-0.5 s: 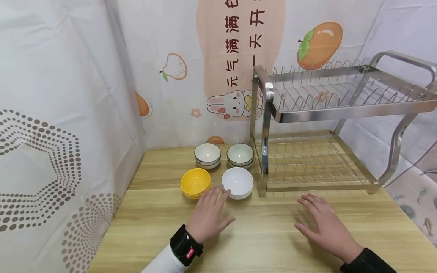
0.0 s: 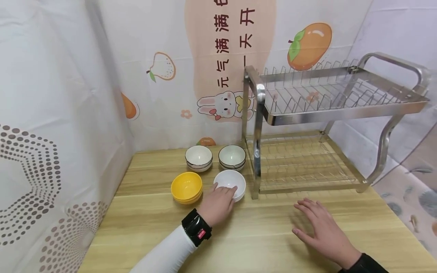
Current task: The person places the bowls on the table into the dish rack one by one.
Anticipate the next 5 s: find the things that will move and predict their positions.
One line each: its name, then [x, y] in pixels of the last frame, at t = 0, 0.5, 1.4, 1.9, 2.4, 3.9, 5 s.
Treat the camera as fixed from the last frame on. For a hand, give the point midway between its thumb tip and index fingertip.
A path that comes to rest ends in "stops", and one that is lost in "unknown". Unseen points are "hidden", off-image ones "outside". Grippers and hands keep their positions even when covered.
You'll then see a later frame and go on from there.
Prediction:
plain white bowl: [230, 184] [230, 184] [236, 188] [262, 214] [270, 221] [326, 157] [321, 140]
left hand: [240, 196] [239, 201] [242, 209] [263, 240] [271, 247] [307, 235] [313, 224]
right hand: [299, 220] [300, 219] [295, 221] [284, 236] [287, 247] [340, 165] [334, 144]

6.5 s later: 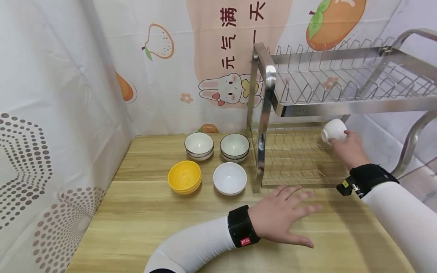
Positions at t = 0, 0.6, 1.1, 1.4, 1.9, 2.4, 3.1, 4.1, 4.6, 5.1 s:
plain white bowl: [230, 178] [230, 178] [230, 178] [230, 178] [231, 179] [231, 181] [250, 195] [275, 216] [278, 209] [303, 177]
left hand: [323, 228] [289, 211] [250, 198] [244, 198] [237, 198] [240, 198] [252, 216] [275, 238] [278, 231] [293, 231]
right hand: [346, 134] [310, 178] [318, 202] [317, 204] [315, 204] [314, 207] [303, 217] [296, 240] [299, 232] [325, 189]

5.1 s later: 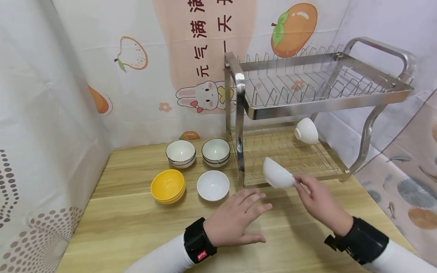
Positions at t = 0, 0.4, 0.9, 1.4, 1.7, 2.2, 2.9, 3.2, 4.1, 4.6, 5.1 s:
plain white bowl: [278, 174] [294, 149] [293, 137] [290, 133] stops
left hand: [273, 225] [294, 234] [306, 237] [305, 237] [301, 236] unknown
right hand: [299, 183] [311, 151] [307, 139] [303, 136] [301, 137] [301, 139] [305, 139] [306, 151] [292, 208] [293, 213] [292, 215]

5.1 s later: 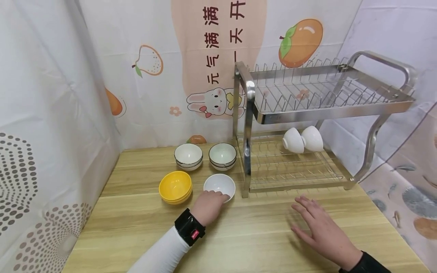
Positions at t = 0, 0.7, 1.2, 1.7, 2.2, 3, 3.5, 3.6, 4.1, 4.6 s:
plain white bowl: [219, 187] [230, 199] [257, 218] [267, 225] [268, 224] [291, 177] [283, 152] [282, 150] [278, 143] [277, 141]
left hand: [229, 202] [236, 218] [260, 242] [268, 251] [270, 249] [281, 225] [296, 230] [296, 229] unknown
right hand: [297, 218] [294, 220] [279, 236] [281, 251] [282, 250] [303, 188] [294, 155] [292, 153] [288, 146] [287, 143]

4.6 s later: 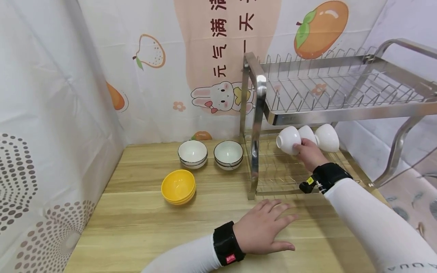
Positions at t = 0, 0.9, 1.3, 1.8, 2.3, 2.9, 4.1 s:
left hand: [302, 234] [298, 231] [297, 231] [287, 226] [252, 212] [240, 207] [240, 167]
right hand: [299, 143] [295, 148] [296, 148] [304, 149] [290, 196] [295, 212] [305, 225]

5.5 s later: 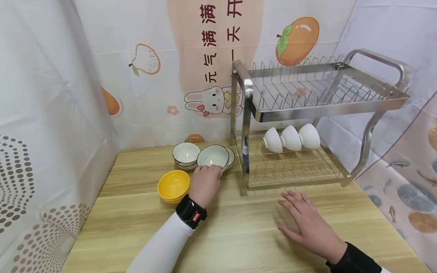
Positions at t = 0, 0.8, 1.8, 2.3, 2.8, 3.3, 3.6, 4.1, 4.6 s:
dark-rimmed bowl with flower pattern: [213, 158] [241, 201] [262, 212] [265, 208] [275, 192] [274, 163] [269, 151] [264, 146] [258, 141]
left hand: [225, 173] [241, 222] [260, 233] [263, 227] [274, 217] [279, 219] [283, 219] [291, 221] [286, 219]
right hand: [283, 215] [271, 222] [274, 235] [278, 231] [286, 204] [284, 163] [279, 152] [274, 147] [267, 143]

